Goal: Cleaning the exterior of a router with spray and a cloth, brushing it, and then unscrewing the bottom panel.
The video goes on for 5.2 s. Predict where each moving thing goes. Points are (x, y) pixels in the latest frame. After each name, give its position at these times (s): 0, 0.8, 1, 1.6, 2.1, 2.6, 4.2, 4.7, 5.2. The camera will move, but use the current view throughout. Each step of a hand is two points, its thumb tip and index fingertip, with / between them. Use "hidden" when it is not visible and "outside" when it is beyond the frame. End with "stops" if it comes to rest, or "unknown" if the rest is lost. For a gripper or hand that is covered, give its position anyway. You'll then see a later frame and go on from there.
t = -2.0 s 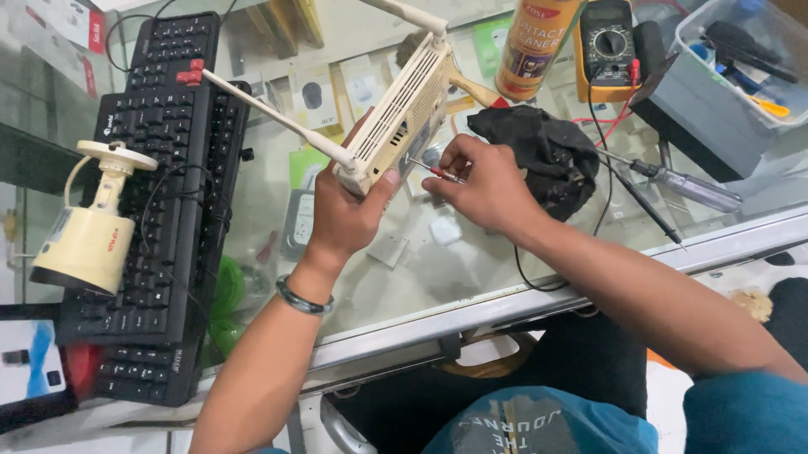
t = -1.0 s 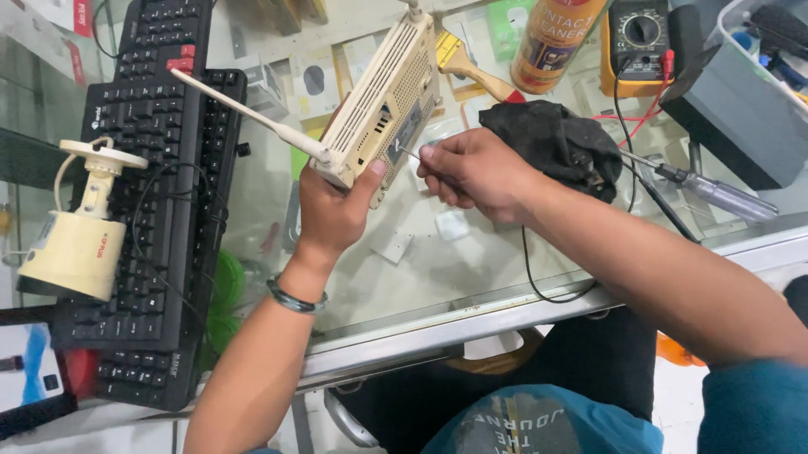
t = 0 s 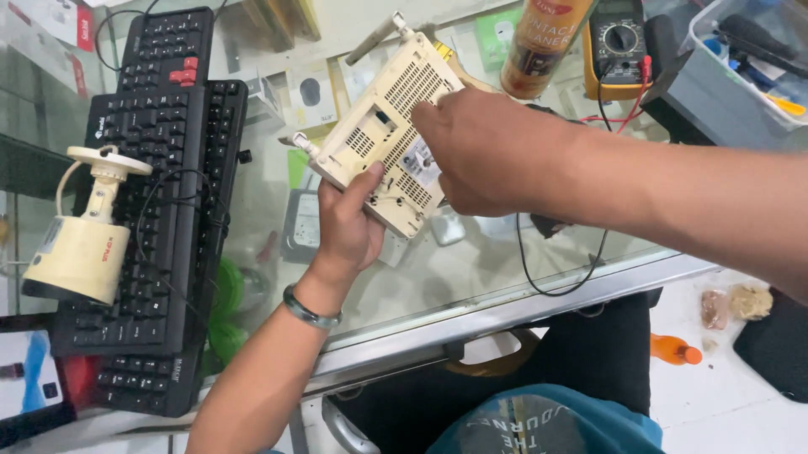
cream router with two antennas: (389, 136) (385, 135) (376, 132) (387, 126) (361, 119) (383, 109) (389, 110) (384, 101) (389, 105)
small clear screwdriver with red collar: hidden hidden hidden (428, 165) (404, 152) (432, 151) (447, 170) (437, 162) (445, 164)
left hand: (377, 165)/(369, 127) (378, 178)/(369, 125) (376, 177)/(362, 125) (379, 193)/(356, 133) (368, 184)/(338, 124) (391, 188)/(354, 119) (394, 189)/(385, 158) (391, 179)/(374, 130) (394, 185)/(374, 127)
right hand: (451, 165)/(446, 137) (445, 154)/(475, 157) (432, 148)/(481, 150) (445, 157)/(493, 174) (434, 148)/(434, 141) (437, 160)/(452, 156) (438, 182)/(450, 167) (430, 144)/(427, 181) (423, 156)/(432, 180)

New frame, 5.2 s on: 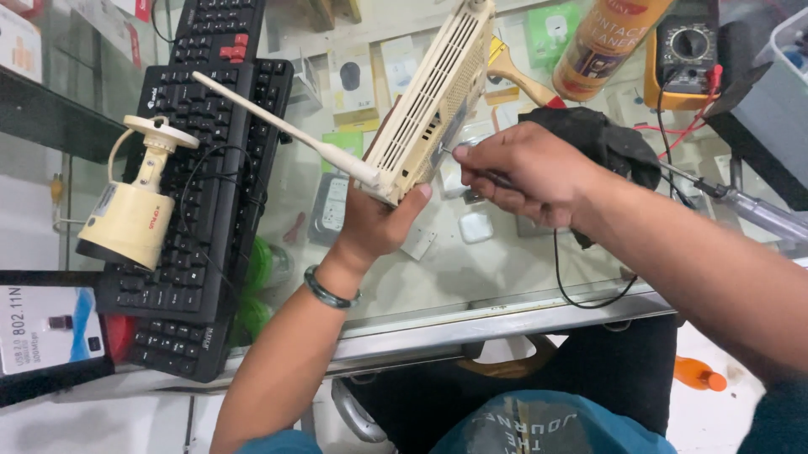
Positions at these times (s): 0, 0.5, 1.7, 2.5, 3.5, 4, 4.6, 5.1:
cream router with two antennas: (428, 105) (433, 112) (412, 124) (428, 126) (428, 122) (429, 115) (418, 119) (423, 122)
small clear screwdriver with red collar: (477, 168) (461, 172) (465, 172) (466, 172) (478, 172) (470, 180) (508, 165) (505, 162)
left hand: (425, 185)/(410, 125) (427, 179)/(410, 113) (412, 195)/(390, 139) (426, 184)/(404, 120) (421, 186)/(407, 125) (418, 181)/(406, 115) (389, 170)/(381, 113) (393, 178)/(387, 123)
right hand: (456, 158)/(462, 183) (448, 178)/(460, 162) (473, 152)/(464, 192) (472, 148)/(467, 187) (465, 173)/(479, 159) (461, 156)/(458, 184) (500, 169)/(506, 166) (501, 168)/(519, 146)

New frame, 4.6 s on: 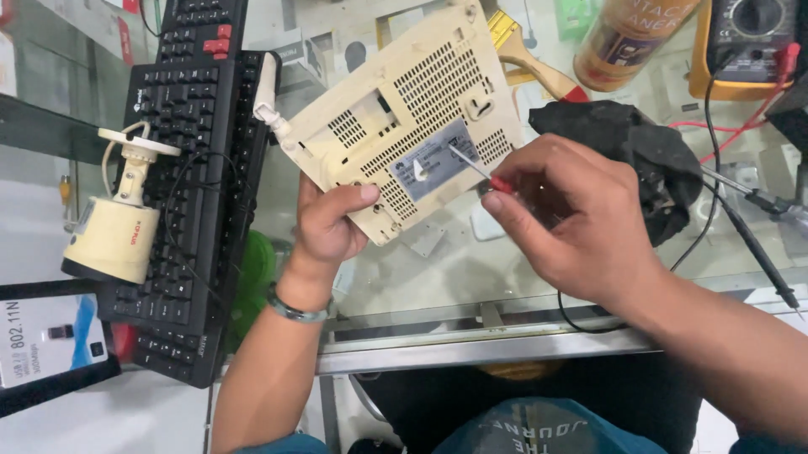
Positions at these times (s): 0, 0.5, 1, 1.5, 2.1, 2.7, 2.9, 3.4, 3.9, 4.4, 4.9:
cream router with two antennas: (404, 124) (409, 127) (407, 129) (418, 134) (429, 143) (425, 146) (429, 148) (427, 144) (428, 142) (431, 151) (424, 147)
small clear screwdriver with red collar: (502, 185) (497, 185) (482, 199) (479, 205) (482, 212) (485, 217) (487, 216) (479, 215) (463, 255) stops
left hand: (371, 183)/(361, 116) (374, 193)/(367, 129) (379, 189)/(368, 130) (389, 194)/(387, 137) (402, 195)/(399, 133) (398, 194)/(400, 141) (399, 196)/(396, 135) (394, 197)/(395, 142) (391, 204)/(384, 138) (393, 214)/(390, 150) (387, 214)/(386, 151)
right hand: (491, 191)/(501, 186) (492, 191)/(514, 166) (506, 201)/(494, 209) (499, 217)/(485, 212) (490, 225)/(484, 220) (475, 220)/(498, 210) (468, 232)/(504, 226) (484, 252)/(487, 221) (476, 299)/(468, 286) (465, 298)/(476, 277) (457, 296)/(467, 269)

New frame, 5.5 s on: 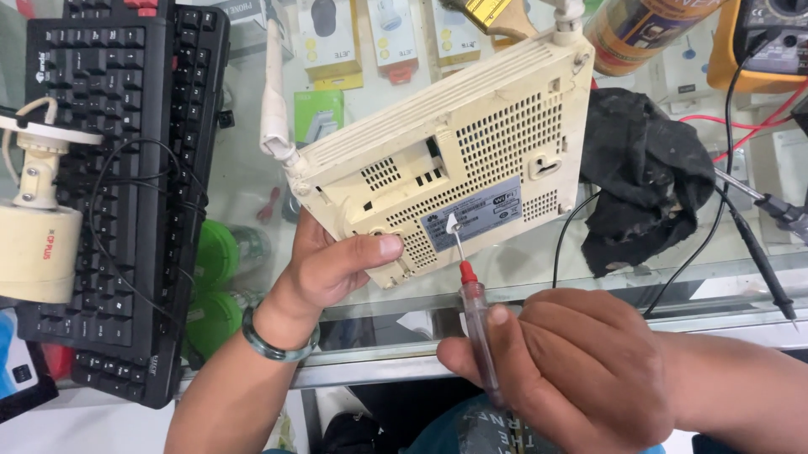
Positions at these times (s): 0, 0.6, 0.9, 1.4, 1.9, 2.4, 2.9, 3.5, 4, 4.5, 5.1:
cream router with two antennas: (448, 161) (423, 135) (410, 138) (367, 104) (393, 115) (413, 139) (417, 147) (414, 154) (419, 154) stops
small clear screwdriver with red collar: (476, 309) (484, 228) (477, 207) (550, 183) (591, 191) stops
large screwdriver with clear handle and black collar: (778, 211) (778, 211) (778, 211) (778, 211) (781, 202) (550, 268) (531, 265) (513, 252) (497, 247) stops
left hand: (397, 241)/(404, 165) (392, 209)/(381, 129) (375, 191)/(372, 128) (326, 151)/(316, 66) (348, 157)/(349, 89) (374, 178)/(380, 120) (380, 183)/(390, 132) (382, 187)/(394, 142) stops
right hand: (449, 350)/(499, 321) (487, 261)/(502, 247) (491, 219)/(529, 256) (626, 160)/(629, 150) (776, 214)/outside (570, 303)/(572, 252) (549, 302)/(547, 253) (541, 290)/(527, 254) (551, 302)/(510, 241) (538, 277)/(525, 229) (537, 293)/(533, 226)

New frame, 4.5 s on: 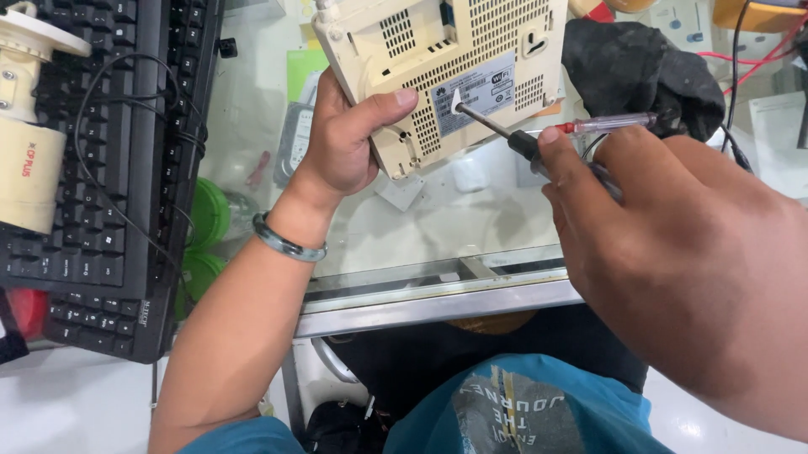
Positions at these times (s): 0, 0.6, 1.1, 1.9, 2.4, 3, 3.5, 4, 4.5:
cream router with two antennas: (444, 66) (443, 68) (430, 57) (430, 64) (426, 81) (436, 70) (420, 74) (409, 78) (428, 73)
large screwdriver with clear handle and black collar: (530, 149) (526, 152) (514, 130) (519, 128) (533, 142) (514, 131) (507, 133) (520, 129) (533, 151)
left hand: (412, 95)/(423, 49) (411, 94)/(421, 49) (412, 90)/(414, 45) (411, 95)/(411, 38) (410, 94)/(411, 34) (423, 102)/(423, 39) (406, 101)/(392, 32) (403, 106)/(387, 37) (415, 118)/(399, 36)
right hand: (563, 186)/(553, 135) (563, 201)/(561, 131) (590, 155)/(576, 134) (607, 184)/(602, 179) (541, 159)/(568, 184) (581, 172)/(586, 168) (520, 164)/(572, 169) (511, 147)/(581, 197) (517, 176)/(551, 186)

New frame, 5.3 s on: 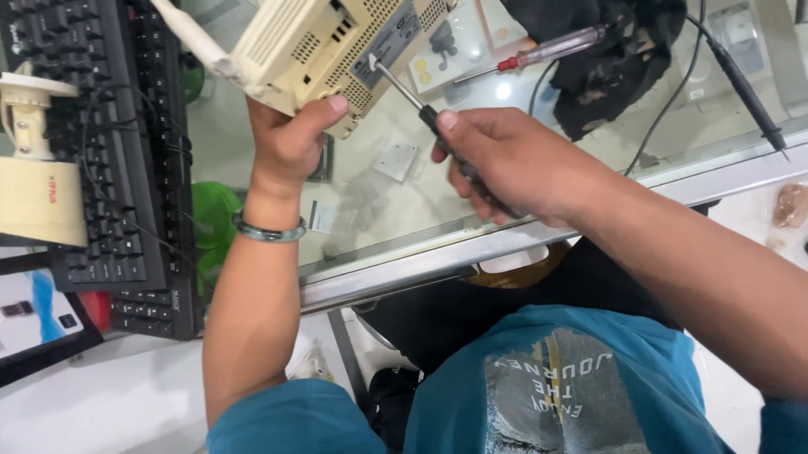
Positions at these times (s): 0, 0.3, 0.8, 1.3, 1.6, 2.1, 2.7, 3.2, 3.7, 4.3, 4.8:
cream router with two antennas: (343, 48) (345, 52) (355, 39) (342, 51) (348, 52) (353, 54) (350, 46) (344, 1) (425, 41) (383, 21) (405, 27)
large screwdriver with clear handle and black collar: (442, 134) (452, 116) (452, 145) (489, 190) (503, 145) (483, 132) outside outside outside outside outside
left hand: (338, 95)/(303, 23) (355, 93)/(328, 37) (349, 107)/(324, 30) (312, 74)/(300, 21) (318, 82)/(301, 21) (321, 80)/(308, 29) (316, 75)/(303, 16) (313, 95)/(281, 1) (372, 126)/(367, 55) (256, 31)/outside (249, 76)/outside
right hand: (439, 117)/(441, 167) (441, 138)/(490, 137) (452, 111)/(437, 164) (501, 228)/(485, 152) (516, 173)/(523, 143) (510, 160)/(497, 129) (612, 57)/outside outside outside outside outside

